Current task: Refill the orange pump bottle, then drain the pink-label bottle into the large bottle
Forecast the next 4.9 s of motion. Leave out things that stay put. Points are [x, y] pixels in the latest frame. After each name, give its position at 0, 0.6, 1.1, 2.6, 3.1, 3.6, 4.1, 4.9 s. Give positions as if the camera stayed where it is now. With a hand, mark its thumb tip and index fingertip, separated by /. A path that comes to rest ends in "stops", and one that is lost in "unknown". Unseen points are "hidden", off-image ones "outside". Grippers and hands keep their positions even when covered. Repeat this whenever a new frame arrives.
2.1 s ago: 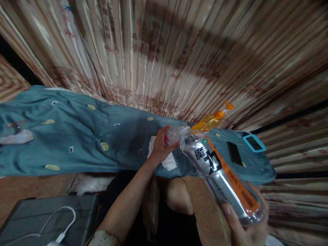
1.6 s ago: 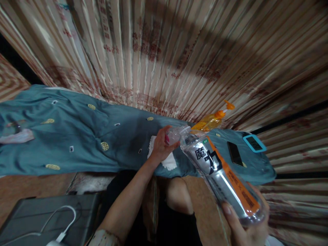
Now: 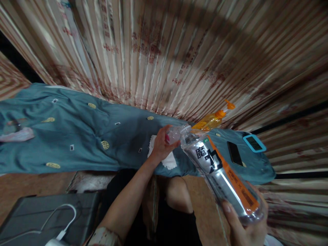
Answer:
right hand: [222, 195]/[250, 184] [221, 195]/[248, 184] [221, 195]/[245, 184] [220, 196]/[244, 186] [220, 197]/[244, 186] [220, 196]/[243, 186] [219, 197]/[243, 186] [221, 206]/[238, 186]

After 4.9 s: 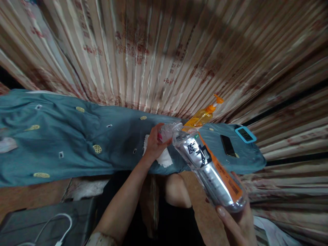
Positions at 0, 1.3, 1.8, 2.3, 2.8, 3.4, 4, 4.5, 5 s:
large clear bottle with silver and orange label: [210, 169] hidden [203, 174] stops

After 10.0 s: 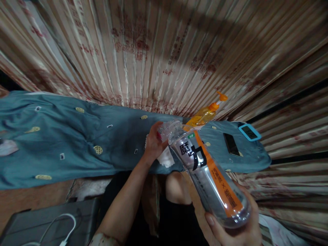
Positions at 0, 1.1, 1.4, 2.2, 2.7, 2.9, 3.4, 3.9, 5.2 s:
left hand: [173, 138]/[162, 125] [176, 129]/[167, 122] stops

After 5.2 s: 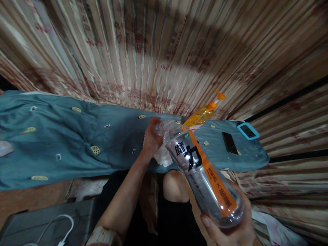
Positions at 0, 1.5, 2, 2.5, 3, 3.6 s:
right hand: [201, 206]/[227, 185] [202, 209]/[228, 184] [204, 213]/[226, 184] [202, 210]/[225, 184] [203, 208]/[226, 184] [202, 207]/[226, 182]

